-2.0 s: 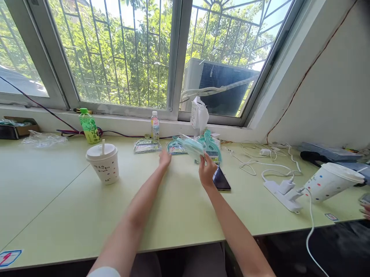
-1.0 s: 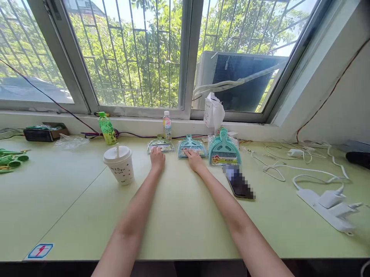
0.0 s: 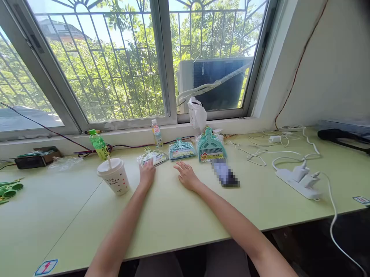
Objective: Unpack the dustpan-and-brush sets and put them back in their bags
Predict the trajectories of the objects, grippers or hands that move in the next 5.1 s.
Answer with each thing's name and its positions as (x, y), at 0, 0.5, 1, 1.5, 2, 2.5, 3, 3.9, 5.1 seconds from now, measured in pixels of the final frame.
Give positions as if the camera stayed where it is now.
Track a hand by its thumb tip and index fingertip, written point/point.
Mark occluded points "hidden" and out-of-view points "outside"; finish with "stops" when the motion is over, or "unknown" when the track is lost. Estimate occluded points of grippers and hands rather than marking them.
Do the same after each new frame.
green dustpan: (153, 157) (160, 168) (176, 162) (166, 168) (166, 158) (169, 163) (177, 180) (190, 149) (164, 161)
green hand brush with grey bristles: (153, 158) (164, 161) (176, 163) (167, 170) (168, 161) (171, 164) (180, 177) (193, 150) (166, 164)
yellow-green cardboard label sleeve: (155, 160) (163, 163) (173, 167) (168, 173) (171, 165) (175, 168) (187, 176) (198, 152) (188, 175)
clear plastic bag: (151, 158) (161, 168) (175, 163) (165, 170) (165, 160) (163, 163) (159, 166) (162, 163) (138, 164)
left hand: (154, 169)/(155, 163) (161, 171)/(166, 169) (159, 162)/(166, 161) (160, 168)/(162, 168) (160, 164)/(163, 161) unknown
right hand: (180, 176)/(174, 168) (173, 176)/(170, 162) (181, 167)/(175, 167) (178, 175)/(171, 172) (178, 163)/(177, 167) (178, 165)/(181, 162) (185, 171)/(183, 165) (201, 153)/(204, 150) (186, 170)/(185, 164)

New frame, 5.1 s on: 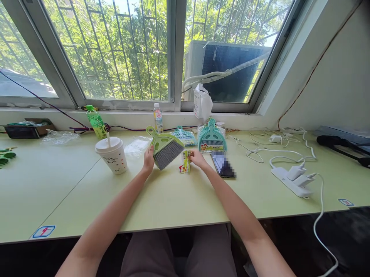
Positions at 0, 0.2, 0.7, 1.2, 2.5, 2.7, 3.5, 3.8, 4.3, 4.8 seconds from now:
green dustpan: (164, 146) (161, 145) (173, 154) (161, 159) (174, 167) (175, 167) (175, 171) stops
green hand brush with grey bristles: (166, 149) (163, 148) (177, 156) (187, 157) (178, 169) (177, 168) (175, 171) stops
yellow-green cardboard label sleeve: (186, 162) (186, 162) (196, 184) stops
left hand: (154, 144)/(158, 145) (152, 146)/(155, 145) (171, 155)/(171, 150) (151, 147)/(153, 153) (178, 158)/(175, 154) (176, 159)/(176, 159) (175, 159)/(173, 161) (175, 160)/(173, 161) (174, 162)/(171, 160) (175, 160)/(174, 159)
right hand: (185, 158)/(185, 152) (188, 153)/(188, 144) (177, 150)/(180, 152) (187, 142)/(190, 148) (175, 157)/(180, 159) (180, 153)/(182, 153) (175, 160)/(177, 161) (176, 161)/(178, 161) stops

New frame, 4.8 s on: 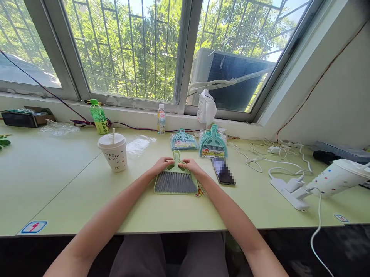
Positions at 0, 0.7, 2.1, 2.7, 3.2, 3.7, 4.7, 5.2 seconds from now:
green dustpan: (176, 175) (176, 162) (174, 153) (178, 150) (187, 146) (192, 144) (190, 147) (190, 148)
green hand brush with grey bristles: (176, 175) (176, 165) (175, 156) (180, 152) (188, 147) (194, 145) (192, 148) (191, 149)
yellow-green cardboard label sleeve: (199, 191) (199, 191) (182, 160) (186, 155) (197, 153) (203, 149) (200, 152) (199, 151)
clear plastic bag: (139, 145) (139, 145) (139, 145) (139, 145) (139, 145) (165, 167) (161, 168) (164, 161)
left hand: (176, 162)/(176, 161) (172, 162)/(174, 160) (175, 163)/(173, 154) (160, 152)/(163, 152) (150, 152)/(157, 154) (158, 154)/(159, 159) (165, 165)/(166, 163) (160, 162)/(169, 159)
right hand: (177, 165)/(180, 165) (188, 153)/(184, 152) (189, 153)/(193, 149) (182, 158)/(186, 156) (189, 155)/(193, 154) (195, 153)/(198, 152) stops

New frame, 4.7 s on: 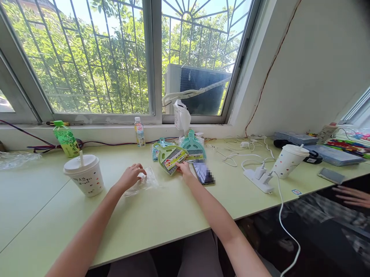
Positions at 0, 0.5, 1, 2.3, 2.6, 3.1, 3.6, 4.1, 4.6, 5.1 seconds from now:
green dustpan: (171, 156) (170, 157) (169, 159) (157, 161) (155, 163) (161, 156) (161, 155) (159, 157) (159, 155) (158, 159)
green hand brush with grey bristles: (172, 157) (172, 158) (170, 159) (160, 161) (157, 163) (163, 156) (163, 156) (161, 157) (161, 157) (159, 161)
yellow-green cardboard label sleeve: (176, 160) (175, 159) (174, 161) (164, 163) (162, 164) (168, 160) (167, 159) (165, 161) (165, 160) (163, 164)
clear plastic bag: (143, 182) (146, 175) (133, 173) (136, 148) (132, 150) (136, 142) (134, 139) (136, 152) (143, 150) (147, 156)
left hand: (146, 178)/(148, 176) (141, 176)/(150, 172) (143, 175)/(145, 173) (137, 162)/(139, 156) (140, 163)/(143, 157) (139, 160)/(124, 153) (143, 162)/(139, 155) (151, 173)/(151, 160) (141, 160)/(141, 154) (151, 165)/(149, 160)
right hand: (175, 163)/(177, 161) (175, 163)/(178, 161) (174, 163)/(175, 162) (165, 167)/(165, 165) (162, 168)/(163, 165) (166, 163)/(168, 161) (166, 163)/(168, 161) (165, 164)/(167, 162) (164, 164)/(167, 162) (161, 167)/(164, 165)

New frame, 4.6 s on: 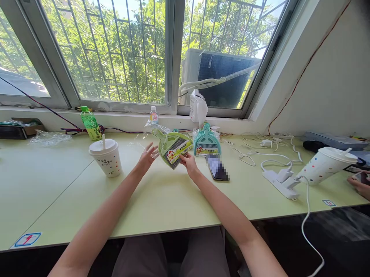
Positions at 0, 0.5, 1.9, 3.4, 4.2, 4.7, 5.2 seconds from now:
clear plastic bag: (157, 138) (161, 145) (171, 148) (171, 152) (175, 150) stops
left hand: (156, 148)/(155, 142) (165, 154)/(163, 149) (171, 160)/(168, 152) (169, 159)/(167, 151) (171, 158)/(170, 154) stops

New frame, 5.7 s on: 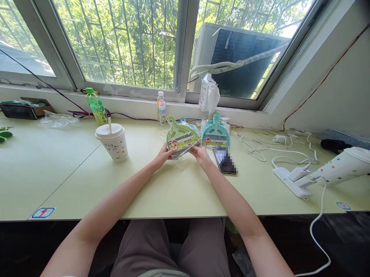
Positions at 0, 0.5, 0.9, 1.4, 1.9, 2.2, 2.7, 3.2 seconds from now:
right hand: (189, 144)/(193, 143) (189, 145)/(192, 145) (189, 147)/(193, 145) (188, 144)/(189, 144) (184, 148)/(187, 145) stops

